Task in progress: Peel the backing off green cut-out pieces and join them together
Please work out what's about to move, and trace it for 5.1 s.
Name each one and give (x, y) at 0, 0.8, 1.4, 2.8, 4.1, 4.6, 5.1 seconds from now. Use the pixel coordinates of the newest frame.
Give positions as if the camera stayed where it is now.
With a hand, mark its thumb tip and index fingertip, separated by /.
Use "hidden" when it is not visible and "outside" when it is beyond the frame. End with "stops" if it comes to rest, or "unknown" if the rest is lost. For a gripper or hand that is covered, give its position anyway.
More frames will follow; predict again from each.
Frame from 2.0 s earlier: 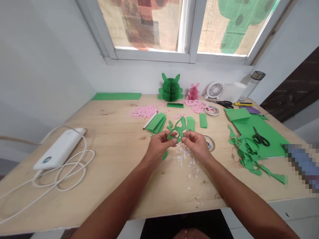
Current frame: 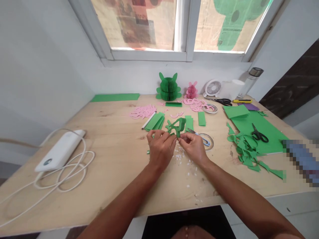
left hand: (176, 138)/(177, 139) (176, 138)/(177, 139) (175, 138)/(176, 144) (175, 138)/(176, 141) (180, 140)/(178, 131) (179, 139)/(176, 135) (179, 139)/(175, 136)
right hand: (179, 140)/(178, 141) (179, 139)/(179, 140) (179, 140)/(179, 142) (179, 139)/(179, 140) (183, 133)/(183, 134) (181, 135)/(180, 135) (183, 133)/(181, 137)

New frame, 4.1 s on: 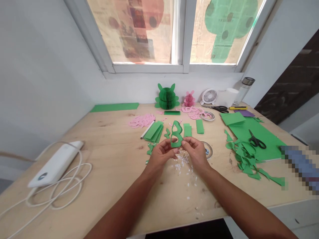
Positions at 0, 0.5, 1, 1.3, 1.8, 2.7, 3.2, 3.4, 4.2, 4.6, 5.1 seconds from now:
green paper cut-out piece: (177, 135) (174, 136) (173, 136) (176, 139) (184, 135) (173, 146) (174, 149) (175, 151) (174, 154) (172, 155) (172, 156)
left hand: (179, 150)/(177, 140) (178, 149)/(174, 144) (178, 149)/(174, 145) (180, 152)/(177, 145) (172, 145)/(174, 145) (171, 144)/(172, 145) (173, 147)/(173, 149) (175, 149)/(175, 151) (177, 147)/(175, 144) (176, 148)/(174, 145) (175, 147)/(172, 145)
right hand: (182, 142)/(181, 143) (180, 144)/(179, 145) (181, 142)/(179, 146) (181, 142)/(181, 145) (186, 139)/(186, 140) (176, 148)/(176, 149) (180, 142)/(178, 142) (180, 142)/(180, 142) (178, 144)/(178, 145) (177, 146)/(177, 147) (176, 147)/(176, 148)

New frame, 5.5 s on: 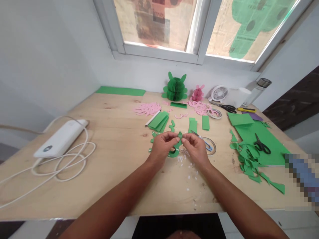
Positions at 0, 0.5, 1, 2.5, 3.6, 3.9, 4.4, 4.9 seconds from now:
green paper cut-out piece: (176, 146) (177, 147) (179, 144) (181, 141) (179, 143) (180, 141) (180, 141) (178, 147)

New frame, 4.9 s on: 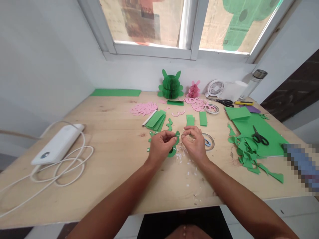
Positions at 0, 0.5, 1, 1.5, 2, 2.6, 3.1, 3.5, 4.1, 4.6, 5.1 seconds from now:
left hand: (178, 138)/(176, 138) (178, 138)/(177, 139) (179, 139)/(177, 138) (179, 138)/(177, 139) (179, 138)/(176, 138) (178, 137)/(175, 136) (179, 137)/(175, 137) (179, 137)/(177, 136) (177, 135)/(178, 136) (177, 139)/(175, 138) (174, 144)/(173, 142)
right hand: (184, 136)/(183, 137) (180, 137)/(180, 138) (183, 136)/(183, 138) (180, 137)/(180, 138) (184, 135)/(184, 138) (186, 134)/(184, 134) (180, 138)/(180, 137) (179, 138)/(180, 138) (180, 137)/(181, 137) (178, 140)/(179, 140) (178, 144)/(177, 145)

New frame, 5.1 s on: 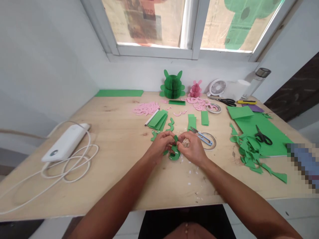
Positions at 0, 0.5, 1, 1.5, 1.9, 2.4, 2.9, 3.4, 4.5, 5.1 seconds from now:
green paper cut-out piece: (175, 148) (178, 143) (174, 132) (175, 132) stops
left hand: (176, 142)/(175, 141) (178, 140)/(179, 134) (176, 134)/(173, 132) (178, 136)/(174, 138) (178, 136)/(177, 137) stops
right hand: (179, 143)/(179, 144) (182, 137)/(183, 138) (180, 137)/(180, 136) (181, 139)/(181, 139) stops

